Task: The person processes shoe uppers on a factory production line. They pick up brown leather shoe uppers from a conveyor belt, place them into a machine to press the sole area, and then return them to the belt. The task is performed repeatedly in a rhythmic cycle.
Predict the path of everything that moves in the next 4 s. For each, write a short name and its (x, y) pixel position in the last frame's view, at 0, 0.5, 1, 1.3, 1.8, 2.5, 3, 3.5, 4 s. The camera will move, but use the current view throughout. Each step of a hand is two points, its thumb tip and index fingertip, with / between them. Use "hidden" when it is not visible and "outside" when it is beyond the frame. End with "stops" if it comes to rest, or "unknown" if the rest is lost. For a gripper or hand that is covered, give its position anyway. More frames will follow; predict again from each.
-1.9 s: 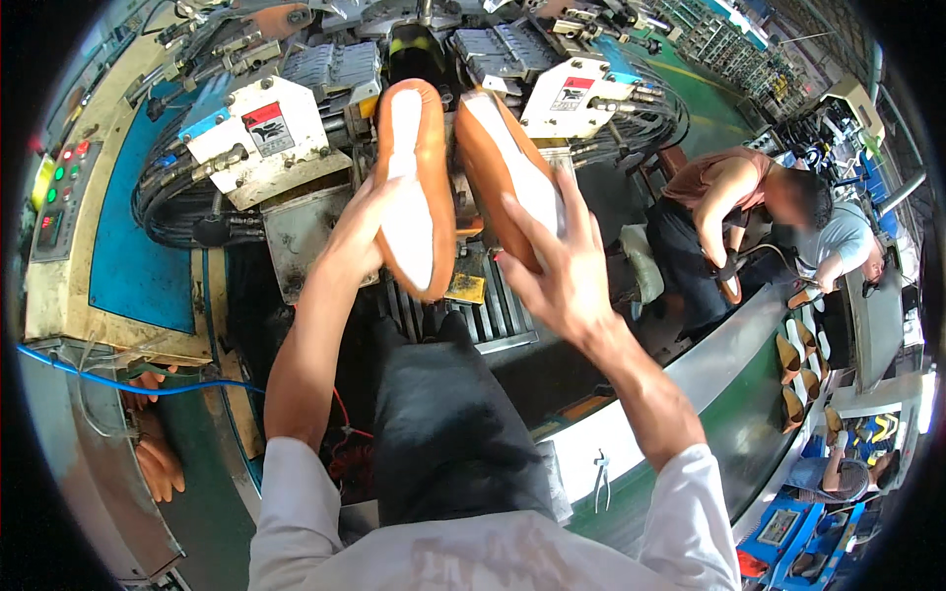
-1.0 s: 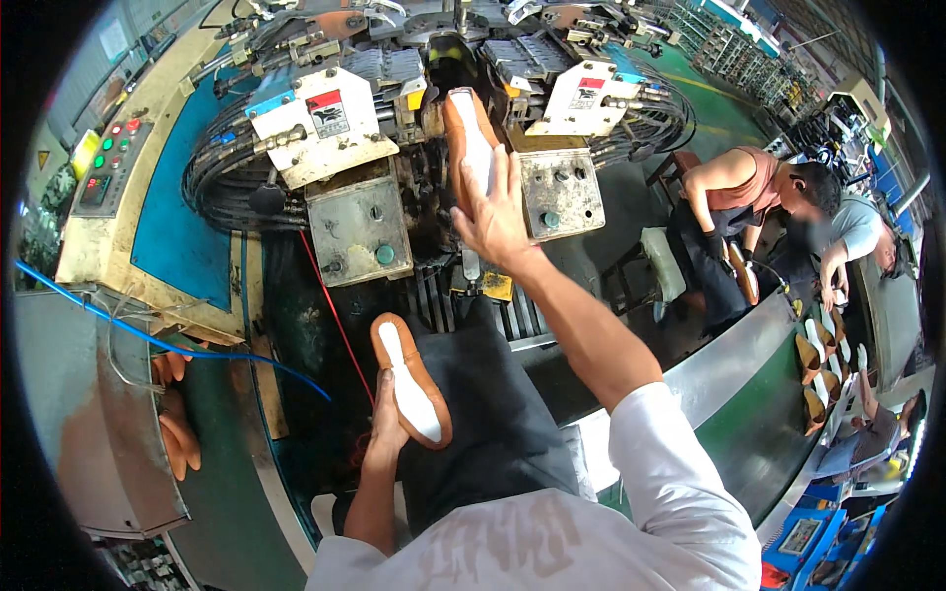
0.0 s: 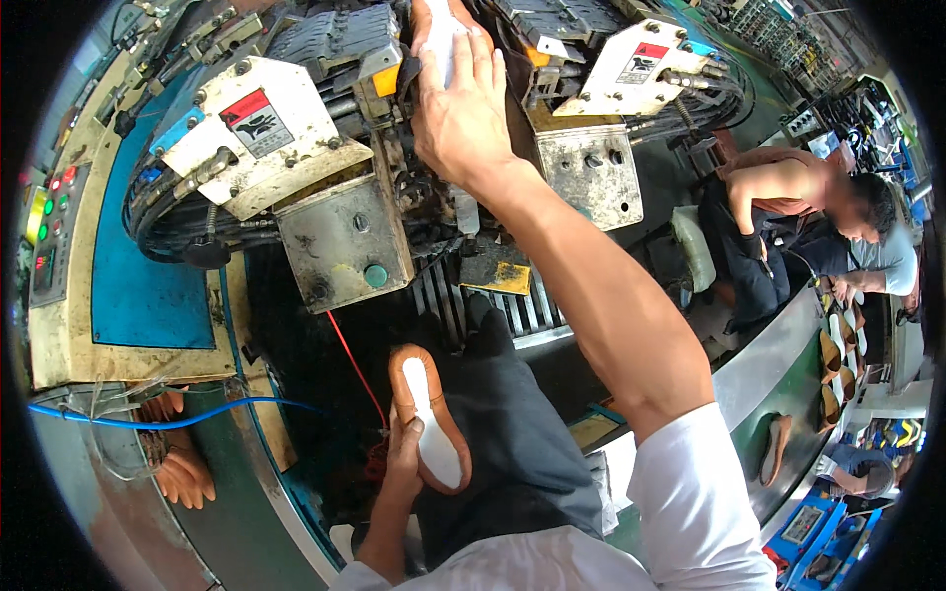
brown leather shoe on last, white insole: (429, 418) (308, 473) (204, 443) (198, 443) (200, 460) stops
left hand: (416, 422)/(401, 394) (299, 459)/(305, 446) (241, 474)/(220, 449) (230, 476)/(214, 457) (287, 445)/(285, 437) (445, 370)/(439, 362) (448, 368)/(441, 360) (450, 368)/(441, 363) (437, 357)/(433, 352)
right hand: (423, 100)/(433, 41) (475, 127)/(456, 79) (546, 357)/(527, 340) (545, 353)/(524, 333) (474, 377)/(491, 339) (472, 372)/(489, 339) stops

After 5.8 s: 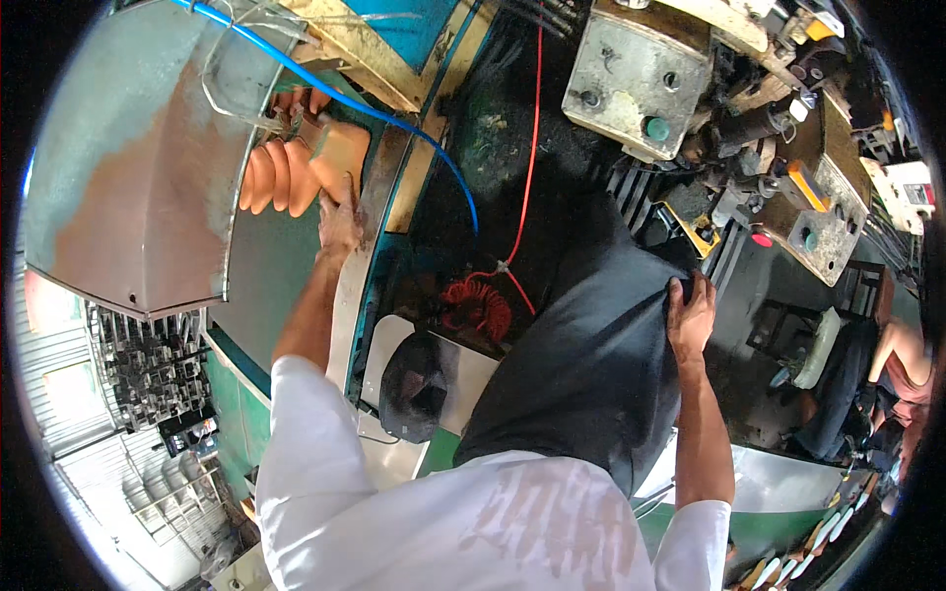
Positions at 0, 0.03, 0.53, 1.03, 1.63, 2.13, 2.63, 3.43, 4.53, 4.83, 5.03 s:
brown leather shoe on last, white insole: (714, 566) (714, 566) (714, 566) (714, 566) (714, 566) (717, 561) (680, 554) (681, 422) (864, 144) (835, 127) (831, 131)
left hand: (357, 218)/(343, 174) (357, 219)/(347, 174) (340, 202)/(344, 175) (595, 273)/(607, 266) (659, 298)/(664, 295) (536, 205)/(542, 209) (663, 294)/(667, 287) (706, 308)/(707, 295) (648, 268)/(649, 250) (644, 263)/(645, 245) (641, 260)/(644, 244)
right hand: (675, 281)/(697, 270) (676, 281)/(697, 270) (678, 286)/(699, 278) (689, 333)/(701, 318) (657, 569)/(669, 577) (685, 551)/(705, 561) (671, 535)/(674, 549) (647, 430)/(696, 386) (819, 186)/(851, 142) (785, 166)/(817, 125) (773, 168)/(812, 128)

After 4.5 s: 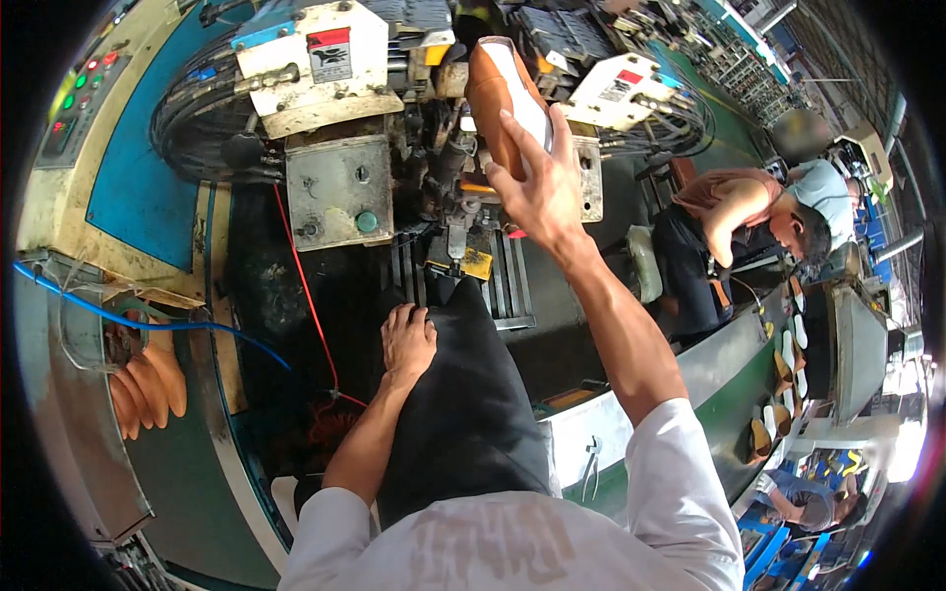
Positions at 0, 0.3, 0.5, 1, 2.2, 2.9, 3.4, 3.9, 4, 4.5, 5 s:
brown leather shoe on last, white insole: (510, 112) (491, 116) (487, 123) (480, 74) (491, 44) stops
left hand: (430, 323)/(422, 309) (423, 321)/(417, 308) (420, 321)/(415, 307) (408, 327)/(404, 313) (405, 327)/(402, 314) (404, 323)/(398, 313) stops
right hand: (496, 175)/(506, 118) (472, 177)/(482, 125) (462, 187)/(475, 132) (449, 121)/(464, 70) (441, 221)/(449, 181) (431, 319)/(440, 317) (436, 318)/(443, 317) (436, 318)/(443, 317) (435, 318)/(442, 317) (432, 318)/(440, 317) (434, 324)/(446, 302)

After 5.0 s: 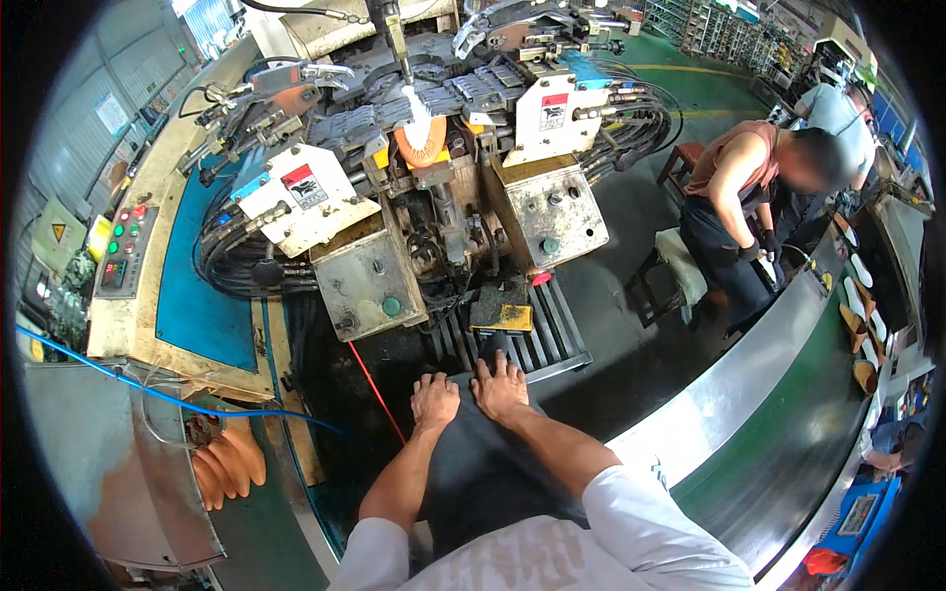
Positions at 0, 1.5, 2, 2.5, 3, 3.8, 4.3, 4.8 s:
brown leather shoe on last, white insole: (420, 129) (437, 196) (344, 421) (269, 542) (264, 534) (264, 537) hidden hidden
left hand: (451, 383)/(444, 378) (427, 267)/(401, 204) (359, 456)/(331, 432) (298, 551)/(267, 536) (292, 554)/(272, 529) (319, 556)/(302, 542) (277, 344)/(262, 317) (274, 246)/(261, 238)
right hand: (474, 382)/(483, 362) (485, 383)/(498, 361) (485, 389)/(495, 362) (492, 380)/(500, 350) (516, 369)/(521, 341) (504, 399)/(511, 369) (498, 399)/(508, 365) (509, 404)/(527, 369)

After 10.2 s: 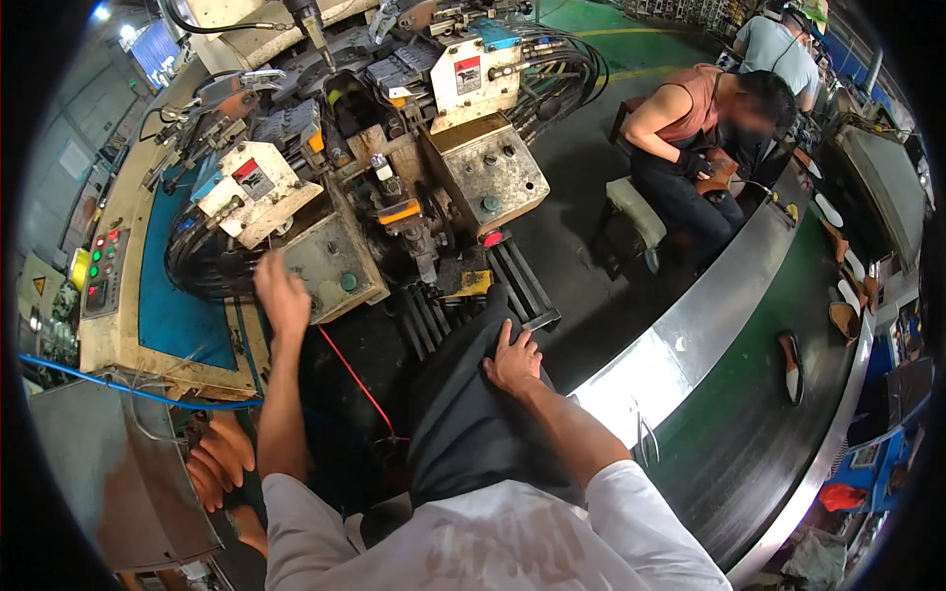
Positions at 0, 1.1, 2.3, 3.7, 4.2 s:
left hand: (290, 276)/(277, 250) (432, 216)/(427, 204) (429, 216)/(423, 215) (452, 213)/(454, 214) (471, 200)/(463, 203)
right hand: (484, 363)/(510, 321) (404, 210)/(399, 179) (385, 212)/(403, 190) (408, 204)/(412, 179) (414, 199)/(419, 180)

